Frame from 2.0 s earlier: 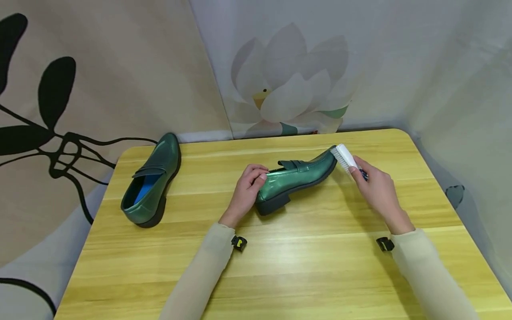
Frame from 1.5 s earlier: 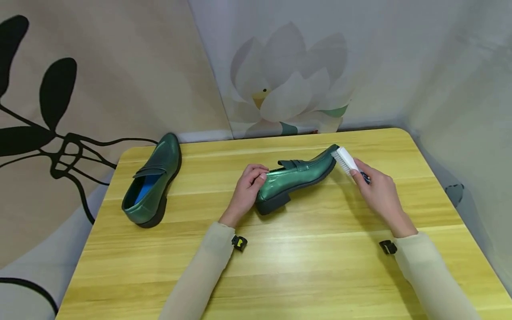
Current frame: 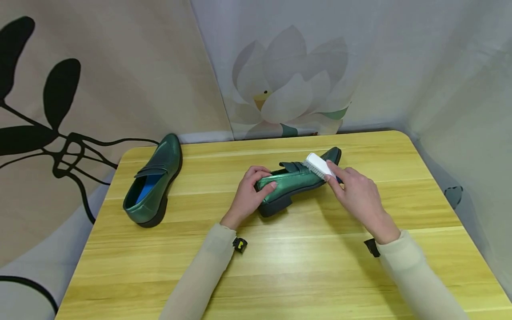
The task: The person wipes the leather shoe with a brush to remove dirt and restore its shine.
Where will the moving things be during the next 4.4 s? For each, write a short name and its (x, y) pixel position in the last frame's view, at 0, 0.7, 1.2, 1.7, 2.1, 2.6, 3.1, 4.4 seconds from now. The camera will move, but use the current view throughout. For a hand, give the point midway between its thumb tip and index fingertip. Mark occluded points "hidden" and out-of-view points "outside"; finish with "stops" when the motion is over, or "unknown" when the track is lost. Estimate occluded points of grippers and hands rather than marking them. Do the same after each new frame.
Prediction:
white shoe brush with blue handle: (325, 171) (348, 163) (339, 168) (316, 183) (309, 179) (303, 172) (310, 184) (314, 176)
right hand: (322, 170) (345, 162) (337, 167) (316, 183) (306, 179) (301, 171) (306, 184) (311, 175)

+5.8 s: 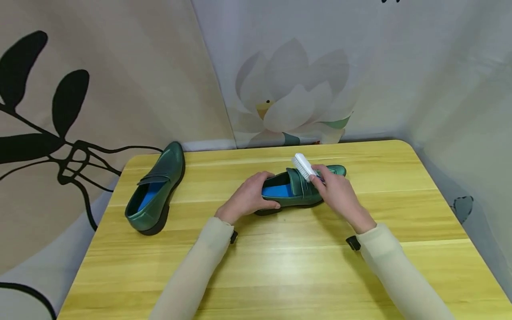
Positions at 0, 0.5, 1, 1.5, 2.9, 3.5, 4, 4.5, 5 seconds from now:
white shoe brush with blue handle: (310, 172) (325, 194) (319, 180) (333, 180) (338, 185) (350, 178) (324, 180) (345, 171) (324, 173)
right hand: (307, 173) (323, 197) (318, 181) (330, 184) (336, 188) (346, 180) (320, 182) (341, 172) (321, 173)

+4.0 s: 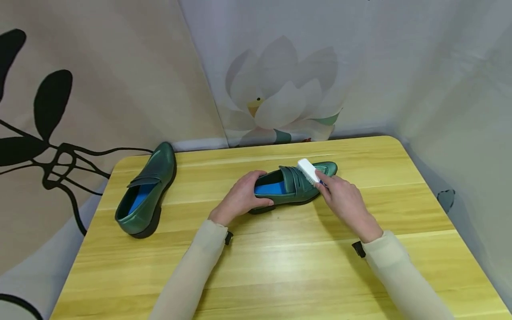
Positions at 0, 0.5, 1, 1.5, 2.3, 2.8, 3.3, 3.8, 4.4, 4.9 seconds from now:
white shoe brush with blue handle: (315, 177) (336, 168) (315, 170) (345, 168) (346, 169) (337, 174) (339, 175) (329, 185) (328, 193) (331, 189)
right hand: (312, 179) (332, 169) (313, 170) (343, 166) (344, 169) (333, 175) (336, 177) (328, 188) (327, 195) (332, 191)

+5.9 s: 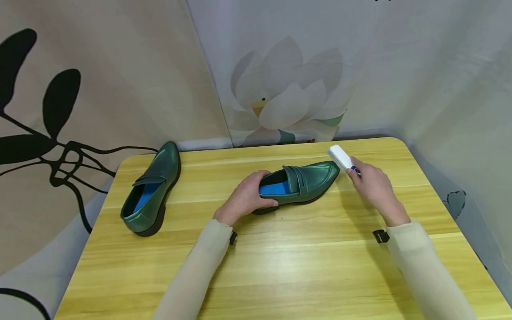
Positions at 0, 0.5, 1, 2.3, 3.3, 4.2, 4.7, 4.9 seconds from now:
green leather loafer: (294, 185) (295, 185) (291, 167) (290, 179) (296, 183) stops
white shoe brush with blue handle: (346, 164) (353, 167) (355, 168) (345, 171) (327, 174) (343, 176) (330, 178) (339, 174)
left hand: (269, 187) (268, 188) (263, 173) (264, 190) (262, 186) (261, 194) stops
right hand: (344, 164) (351, 168) (354, 170) (345, 173) (328, 176) (343, 180) (332, 179) (340, 177)

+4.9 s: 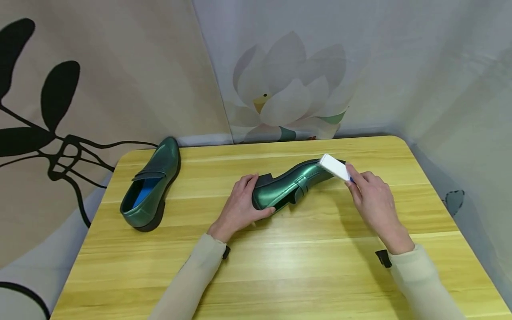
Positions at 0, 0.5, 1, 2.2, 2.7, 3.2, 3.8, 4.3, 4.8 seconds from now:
white shoe brush with blue handle: (341, 172) (328, 178) (326, 181) (345, 173) (337, 177) (322, 181) (328, 182) (323, 186) (313, 190)
right hand: (341, 175) (329, 180) (328, 183) (347, 177) (339, 180) (326, 184) (329, 184) (322, 187) (309, 193)

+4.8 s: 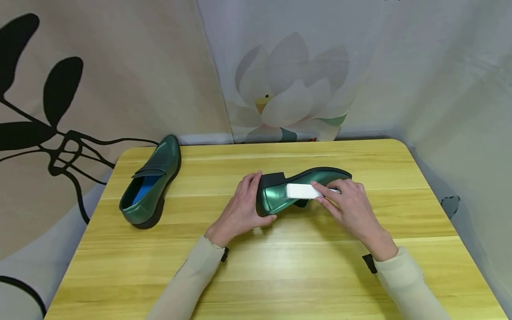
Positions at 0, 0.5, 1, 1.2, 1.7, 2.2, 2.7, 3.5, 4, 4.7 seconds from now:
white shoe brush with blue handle: (312, 191) (303, 191) (305, 185) (298, 186) (306, 181) (303, 183) (308, 183) (321, 180) (328, 180) (338, 173)
right hand: (308, 194) (299, 194) (301, 186) (295, 186) (302, 182) (299, 182) (304, 182) (319, 180) (328, 179) (339, 175)

